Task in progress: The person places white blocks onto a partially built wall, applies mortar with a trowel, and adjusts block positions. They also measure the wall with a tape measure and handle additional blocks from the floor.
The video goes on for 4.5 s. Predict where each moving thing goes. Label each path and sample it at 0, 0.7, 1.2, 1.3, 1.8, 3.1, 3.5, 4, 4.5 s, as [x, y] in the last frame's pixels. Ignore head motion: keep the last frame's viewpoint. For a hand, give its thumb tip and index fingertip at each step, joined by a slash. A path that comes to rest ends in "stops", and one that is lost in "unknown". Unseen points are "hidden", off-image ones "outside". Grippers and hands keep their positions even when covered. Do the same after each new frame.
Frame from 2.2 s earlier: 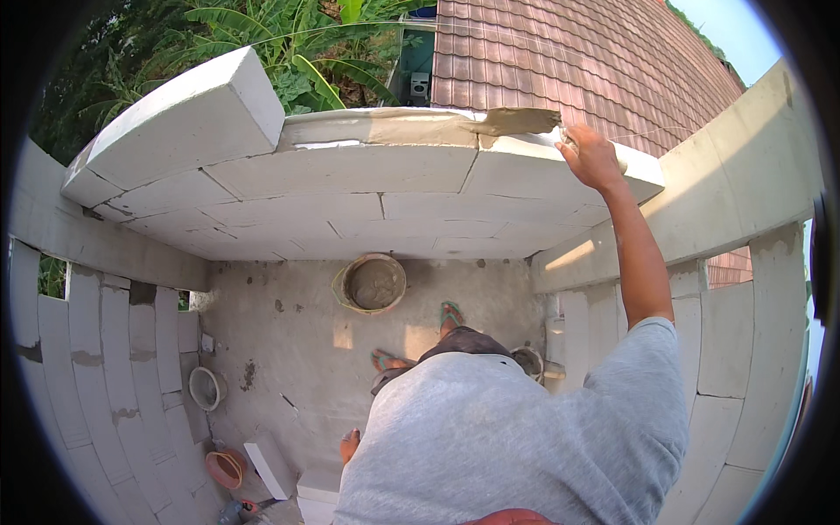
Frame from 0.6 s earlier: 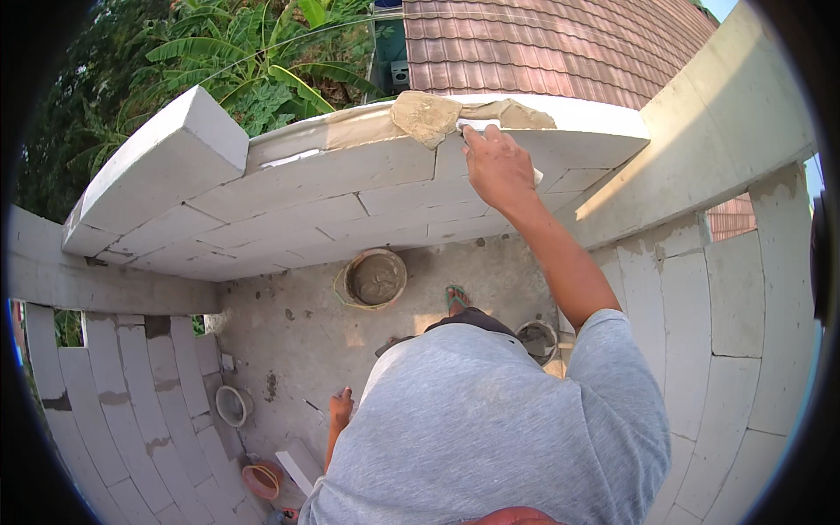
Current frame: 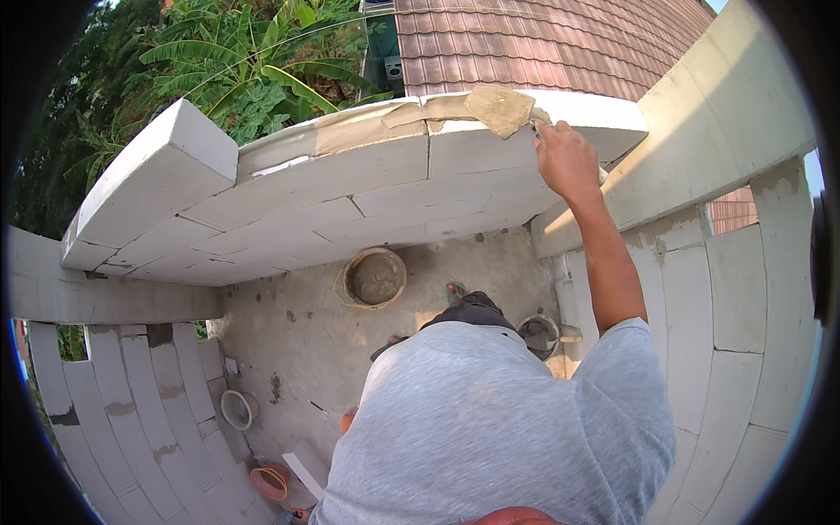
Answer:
mortar trowel with wooden handle: [516, 118] [607, 132] [540, 222] [480, 246] [384, 268] [431, 279] [437, 272] [580, 128] [632, 125]
left hand: [360, 400]/[359, 404] [352, 378]/[351, 381] [407, 373]/[401, 387] [425, 375]/[405, 388] [442, 390]/[410, 400] [439, 390]/[405, 395] [424, 388]/[399, 394] [371, 399]/[362, 400] [388, 358]/[379, 358]
right hand: [542, 143]/[541, 125] [610, 165]/[618, 155] [528, 251]/[529, 253] [483, 273]/[486, 277] [387, 275]/[394, 272] [441, 276]/[452, 278] [451, 270]/[465, 275] [606, 144]/[616, 157] [637, 146]/[645, 147]

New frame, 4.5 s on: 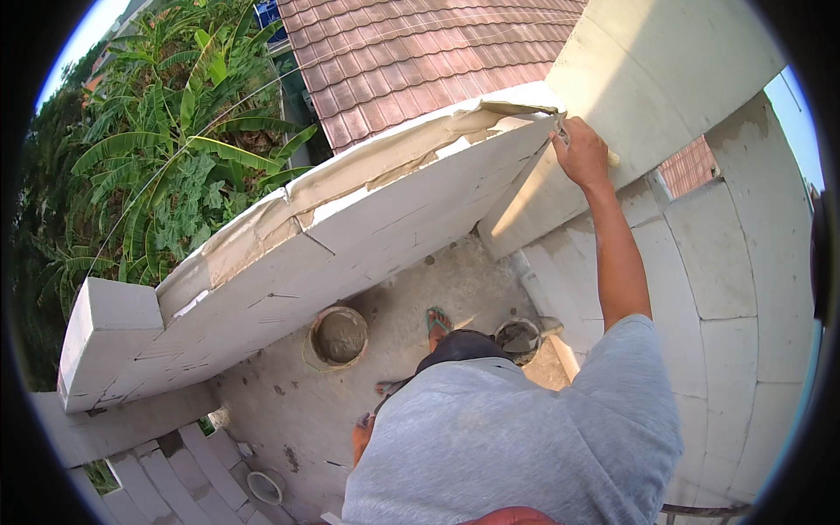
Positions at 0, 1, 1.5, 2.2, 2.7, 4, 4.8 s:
mortar trowel with wooden handle: [541, 110] [560, 150] [552, 121] [497, 147] [483, 187] [556, 137] [519, 238]
left hand: [372, 413]/[365, 413] [365, 406]/[357, 406] [342, 404]/[339, 404] [332, 402]/[326, 403] [335, 407]/[330, 405] [350, 398]/[345, 398] unknown
right hand: [553, 134]/[563, 130] [555, 180]/[570, 175] [544, 151]/[557, 155] [487, 185]/[499, 178] [495, 219]/[504, 200] [546, 168]/[555, 166] [510, 252]/[510, 251]

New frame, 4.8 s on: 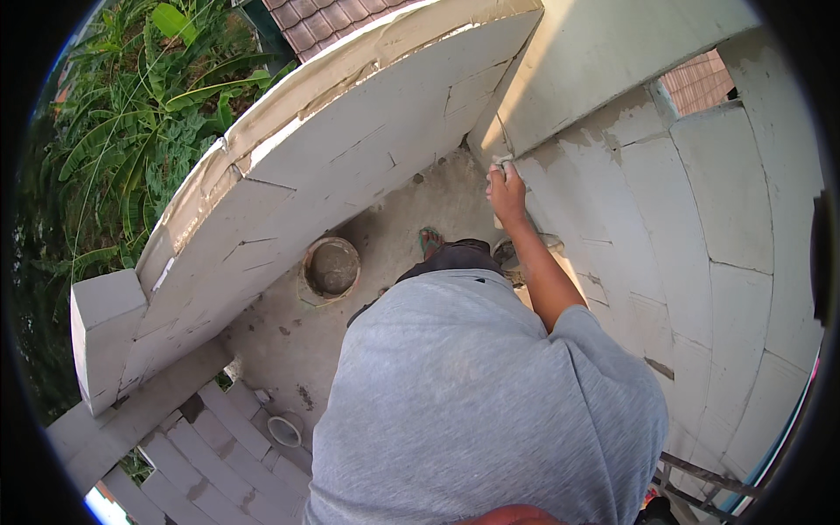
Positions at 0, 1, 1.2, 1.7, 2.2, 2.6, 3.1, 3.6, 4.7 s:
mortar trowel with wooden handle: [503, 151] [459, 170] [499, 130] [466, 53] [426, 70] [359, 166] [239, 266] [317, 289] [332, 274]
right hand: [492, 166]/[493, 166] [453, 170]/[441, 176] [473, 135]/[476, 131] [451, 84]/[473, 69] [450, 96]/[431, 103] [402, 161]/[394, 178] [289, 253]/[296, 256] [336, 279]/[346, 265] [350, 260]/[358, 253]

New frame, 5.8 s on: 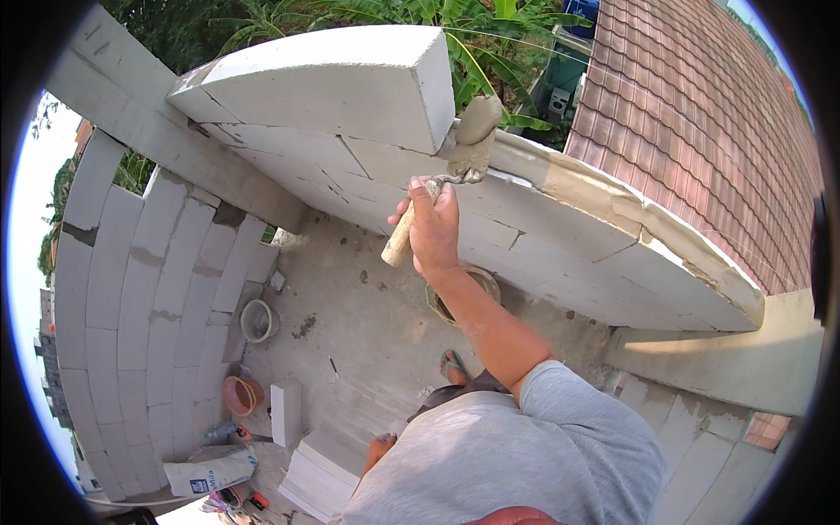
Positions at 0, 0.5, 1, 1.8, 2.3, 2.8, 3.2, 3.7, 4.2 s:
mortar trowel with wooden handle: [459, 164] [426, 133] [399, 140] [463, 294] [456, 295] stops
large white block: [332, 453] [332, 453] [332, 453] [332, 453] [332, 453] [332, 453] [332, 453] [342, 475] [343, 470]
left hand: [396, 434]/[389, 435] [399, 430]/[393, 432] [396, 430]/[392, 431] [459, 484]/[460, 484] [465, 471]/[470, 473] [406, 486]/[411, 501] [393, 483]/[398, 506] [390, 480]/[393, 506] [397, 478]/[382, 491]
right hand: [414, 182]/[415, 185] [362, 148]/[378, 153] [349, 186]/[367, 173] [462, 304]/[463, 303] [478, 305]/[483, 303] [468, 316]/[469, 304] [354, 412]/[345, 402] [323, 444]/[307, 456] [327, 447]/[327, 463]

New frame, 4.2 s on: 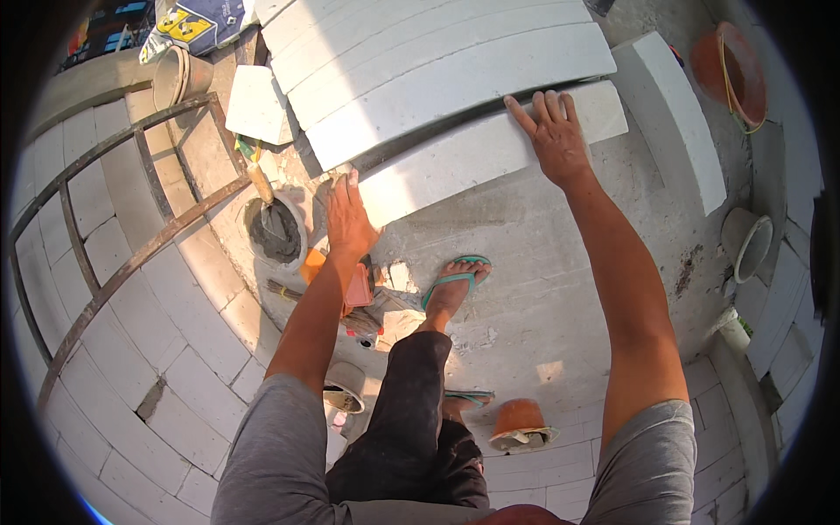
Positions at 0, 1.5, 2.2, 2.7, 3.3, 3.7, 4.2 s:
large white block: [479, 154] outside outside outside outside outside outside
left hand: [380, 221]/[362, 171] outside outside outside outside outside outside
right hand: [551, 135]/[516, 98] outside outside outside outside outside outside

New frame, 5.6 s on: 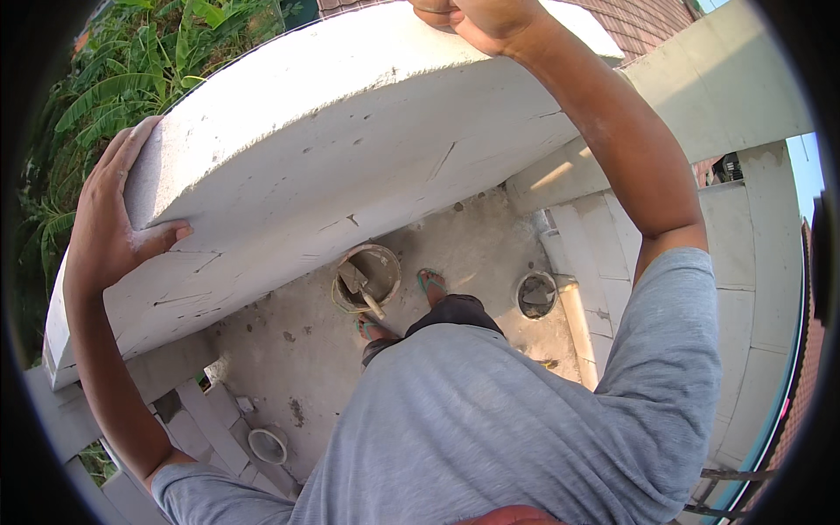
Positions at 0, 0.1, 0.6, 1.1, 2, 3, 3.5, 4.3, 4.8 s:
large white block: [354, 131] [353, 130] [343, 120] [351, 90] [375, 158] [421, 142] [403, 133] [374, 82] [374, 82]
left hand: [173, 234]/[152, 117] [173, 229]/[149, 117] [188, 218]/[154, 117] [197, 213]/[153, 105] [220, 242]/[146, 199] [241, 188]/[177, 141] [245, 172]/[185, 123] [268, 195]/[187, 153] [465, 378]/[471, 388]
right hand: outside outside outside outside [662, 73]/[655, 91] [622, 41]/[621, 63] [602, 34]/[600, 53] [629, 57]/[587, 45] [613, 95]/[598, 80]

